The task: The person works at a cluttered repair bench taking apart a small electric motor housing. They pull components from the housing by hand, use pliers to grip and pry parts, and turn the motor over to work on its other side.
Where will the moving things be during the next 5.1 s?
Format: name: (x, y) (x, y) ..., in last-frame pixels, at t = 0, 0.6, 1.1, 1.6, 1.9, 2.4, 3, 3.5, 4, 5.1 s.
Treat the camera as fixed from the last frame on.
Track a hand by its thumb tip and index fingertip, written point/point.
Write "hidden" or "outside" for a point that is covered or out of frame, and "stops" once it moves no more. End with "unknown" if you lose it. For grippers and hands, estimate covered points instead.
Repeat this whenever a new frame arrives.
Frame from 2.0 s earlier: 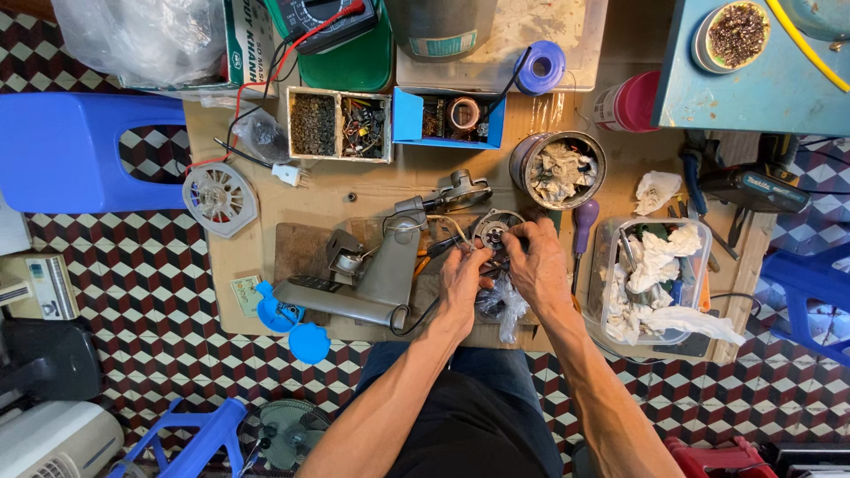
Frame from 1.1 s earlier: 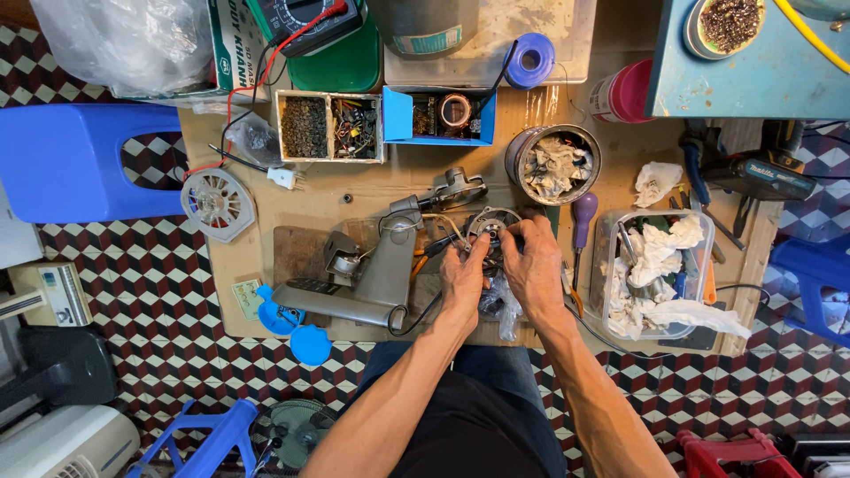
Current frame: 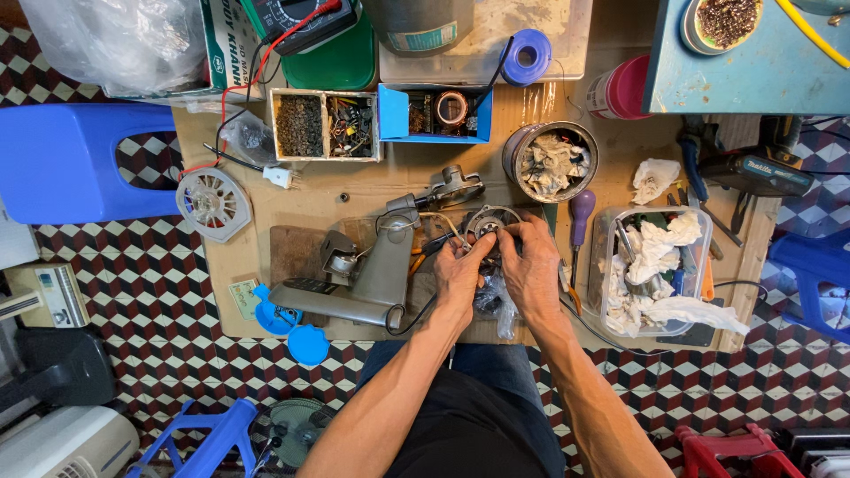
round metal motor housing: (490, 232) (491, 227) (502, 227) (501, 229) (500, 229) (474, 226) (471, 216) (462, 212) (456, 207) (461, 200)
small metal retainer ring: hidden hidden (545, 243) (563, 246) (570, 246) (496, 239) (483, 218) (458, 209) (455, 204) (455, 196)
left hand: (490, 238)/(476, 241) (473, 230)/(474, 234) (480, 231)/(483, 234) (478, 233)/(484, 237) (478, 234)/(486, 237) (451, 231)/(459, 234) (444, 222)/(452, 229) (441, 220)/(448, 228) (438, 216)/(448, 223) (433, 210)/(447, 217)
right hand: (504, 234)/(509, 232) (533, 226)/(533, 219) (547, 255)/(565, 230) (550, 258)/(576, 233) (583, 256)/(580, 230) (506, 236)/(510, 226) (504, 221)/(499, 210) (478, 203)/(477, 195) (475, 200)/(477, 188) (446, 207)/(470, 188)

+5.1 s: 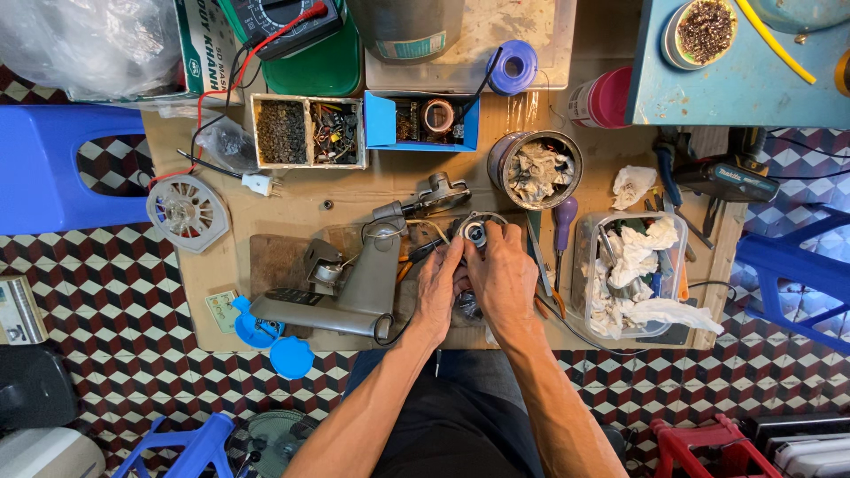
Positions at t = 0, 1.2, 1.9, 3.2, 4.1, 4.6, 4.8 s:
round metal motor housing: (479, 236) (472, 224) (472, 218) (480, 214) (486, 217) stops
small metal retainer ring: (475, 234) (469, 221) (467, 217) (478, 210) (486, 216) stops
left hand: (454, 244)/(464, 249) (448, 231)/(460, 235) (449, 224)/(462, 230) (472, 225)/(470, 224) (480, 229)/(476, 224) stops
right hand: (467, 243)/(488, 226) (468, 239)/(477, 209) (475, 223)/(479, 203) (485, 225)/(483, 196) (492, 217)/(489, 200) stops

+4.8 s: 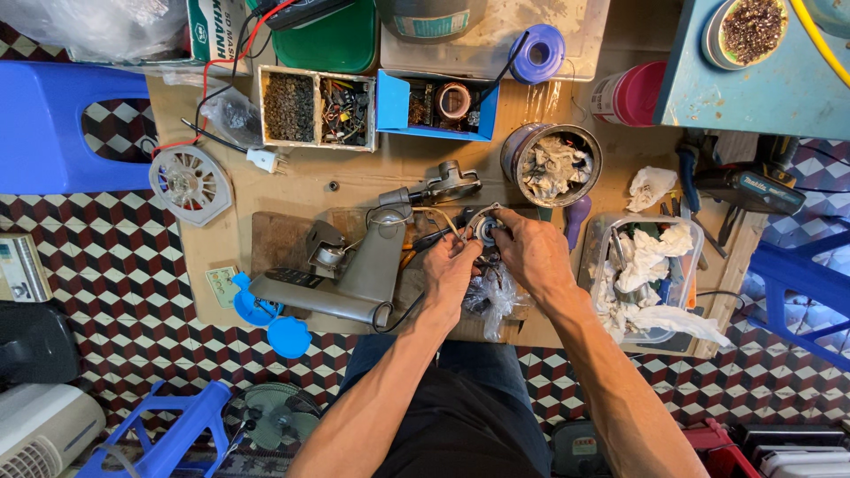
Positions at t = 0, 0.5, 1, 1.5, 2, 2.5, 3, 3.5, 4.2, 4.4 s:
round metal motor housing: (487, 231) (494, 229) (494, 231) (489, 233) (500, 246) (494, 253) (486, 246) (482, 241) stops
small metal retainer ring: (487, 231) (494, 231) (494, 232) (489, 233) (500, 246) (493, 253) (483, 245) (479, 240) stops
left hand: (480, 242)/(476, 237) (481, 243)/(481, 232) (481, 243)/(480, 233) (477, 245)/(473, 235) (489, 257)/(487, 248) (482, 264)/(480, 254) (472, 257)/(468, 243) (469, 251)/(466, 240) stops
right hand: (496, 231)/(496, 210) (513, 229)/(514, 212) (511, 240)/(501, 216) (528, 236)/(529, 211) (530, 248)/(532, 234) (513, 248)/(514, 234) (488, 247)/(499, 227) (490, 240)/(500, 223) stops

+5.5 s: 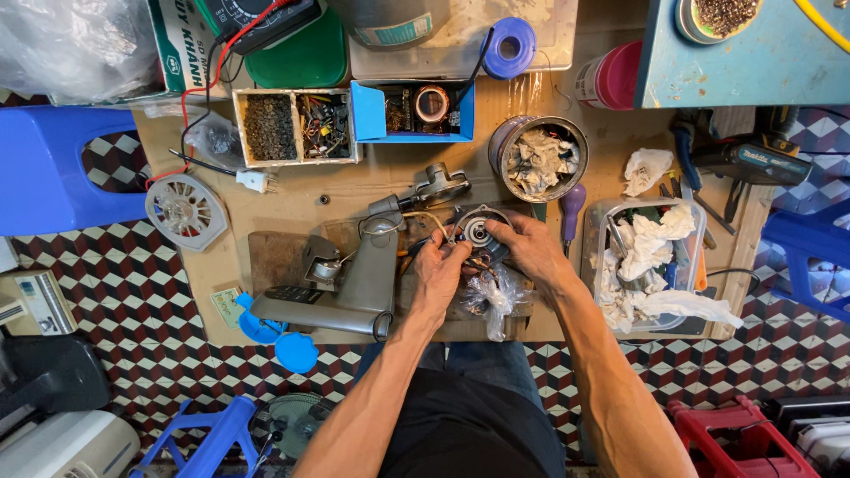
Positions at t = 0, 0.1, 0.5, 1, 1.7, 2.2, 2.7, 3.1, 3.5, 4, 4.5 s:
round metal motor housing: (479, 231) (481, 232) (482, 234) (479, 234) (479, 233) (478, 233) (476, 234) (472, 240) (452, 270) (450, 282) (452, 279)
left hand: (468, 244)/(464, 229) (468, 244)/(465, 230) (468, 245)/(467, 234) (464, 242)/(462, 233) (463, 243)/(460, 234) (462, 243)/(459, 233) (463, 243)/(460, 231) (458, 245)/(448, 231) (416, 281)/(432, 280) (441, 259)/(440, 259) (448, 258)/(450, 259)
right hand: (489, 226)/(487, 224) (488, 225)/(485, 223) (488, 229)/(491, 223) (489, 230)/(484, 226) (480, 249)/(492, 223) (477, 246)/(485, 233) (474, 248)/(477, 235) (483, 254)/(486, 237) (481, 287)/(470, 251) stops

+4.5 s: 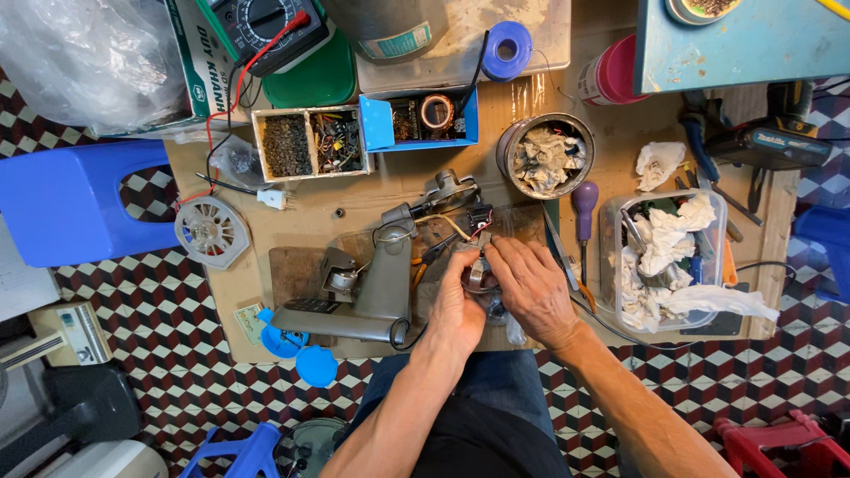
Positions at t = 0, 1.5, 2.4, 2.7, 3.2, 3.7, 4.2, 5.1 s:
round metal motor housing: (477, 271) (501, 301) (509, 297) (509, 292) (519, 293) (521, 294) (513, 289) (513, 295)
clear plastic tub of tools and rags: (663, 262) (663, 262) (663, 262) (663, 262) (684, 270) (718, 282) (745, 302) (745, 302)
long white paper towel: (717, 301) (717, 301) (734, 331) (781, 352) outside outside outside hidden
crumpled white paper towel: (671, 232) (671, 232) (671, 232) (671, 232) (671, 232) (671, 232) (697, 239) (731, 323)
small knotted clear plastic bag: (507, 320) (556, 346) (564, 340) (567, 338) (577, 339) (579, 343) stops
left hand: (471, 252)/(473, 254) (486, 295)/(489, 283) (494, 290)/(497, 283) (496, 287)/(499, 278) stops
right hand: (504, 275)/(492, 243) (646, 379)/(655, 359) (698, 331)/(707, 335) (703, 346)/(746, 333) (778, 332)/(810, 313) (719, 336)/(753, 323) (752, 295)/(764, 278) (721, 338)/(723, 317)

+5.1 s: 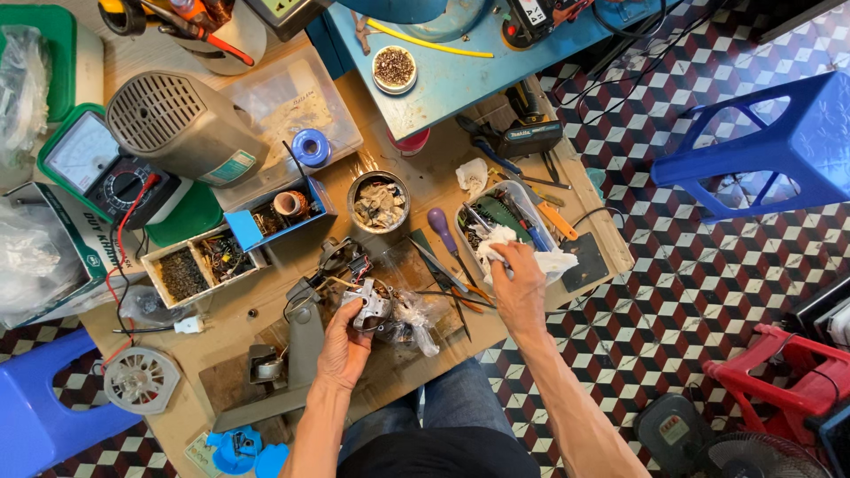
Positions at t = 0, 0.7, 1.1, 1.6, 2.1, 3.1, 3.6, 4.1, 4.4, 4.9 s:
round metal motor housing: (369, 307) (366, 309) (353, 308) (350, 309) (365, 314) (410, 273) (417, 261) (404, 247) (377, 245) (337, 249)
clear plastic tub of tools and rags: (507, 235) (501, 242) (493, 245) (485, 244) (486, 240) (511, 206) (511, 206) (511, 206) (511, 206) hidden
crumpled white paper towel: (529, 256) (546, 266) (511, 273) (480, 272) (486, 274) (516, 236) (516, 236) (516, 236) (516, 236) hidden
small knotted clear plastic bag: (414, 320) (408, 322) (389, 326) (382, 332) (401, 329) (448, 288) (457, 278) (443, 268) (414, 263) hidden
left hand: (353, 304)/(356, 297) (350, 307)/(352, 301) (338, 306)/(342, 297) (335, 307)/(341, 297) (345, 310)/(346, 304) (400, 266)/(393, 262) (407, 252)/(401, 249) (392, 241)/(394, 238) (360, 239)/(365, 235) (328, 238)/(328, 226)
right hand: (498, 264)/(493, 250) (477, 266)/(477, 231) (469, 292)/(485, 284) (452, 290)/(455, 288) (490, 285)/(493, 275) (593, 178)/(593, 163) (587, 168)/(584, 156) (539, 169)/(533, 157) (483, 129)/(481, 121) outside

